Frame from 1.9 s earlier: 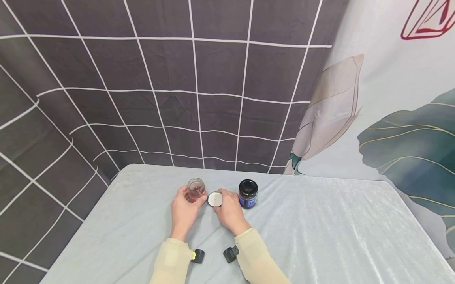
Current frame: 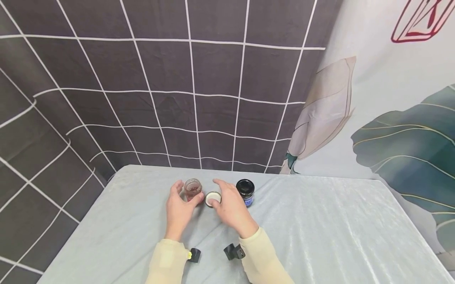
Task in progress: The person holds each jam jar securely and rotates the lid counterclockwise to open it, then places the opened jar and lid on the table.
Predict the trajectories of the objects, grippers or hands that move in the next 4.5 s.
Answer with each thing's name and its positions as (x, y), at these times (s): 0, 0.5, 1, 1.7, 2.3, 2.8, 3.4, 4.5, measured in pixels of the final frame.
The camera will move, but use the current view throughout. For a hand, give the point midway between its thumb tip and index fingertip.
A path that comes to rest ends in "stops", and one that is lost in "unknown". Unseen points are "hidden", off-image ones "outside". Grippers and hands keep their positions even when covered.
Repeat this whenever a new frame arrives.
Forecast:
left hand: (192, 188) (190, 186) (189, 184) (191, 183) (193, 182) (199, 182) (207, 185) (225, 186)
right hand: (214, 190) (219, 187) (227, 187) (234, 185) (241, 183) (244, 183) (247, 182) (248, 182)

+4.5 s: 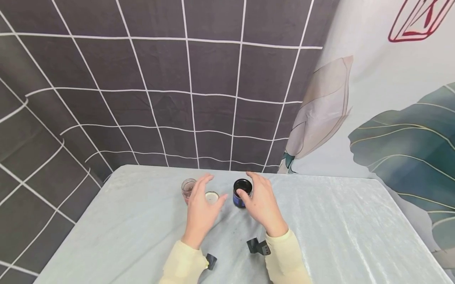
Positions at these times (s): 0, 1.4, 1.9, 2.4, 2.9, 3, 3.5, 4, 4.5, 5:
left hand: (222, 186) (236, 190) (237, 192) (239, 194) stops

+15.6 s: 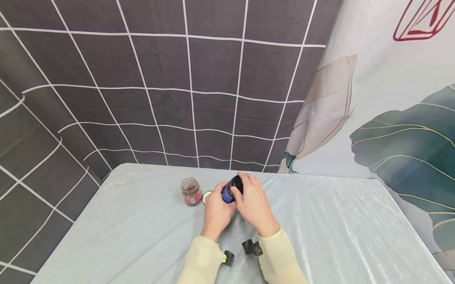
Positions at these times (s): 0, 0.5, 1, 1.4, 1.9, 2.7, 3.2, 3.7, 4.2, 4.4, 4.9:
glossy black jar lid: (238, 183) (238, 183) (239, 182) (239, 183) (239, 183) (241, 183) (242, 183) (244, 183) (246, 182) (248, 182) (250, 181)
right hand: (238, 180) (239, 180) (239, 179) (238, 179) (237, 179) (239, 180) (240, 180) (242, 180) (245, 179) stops

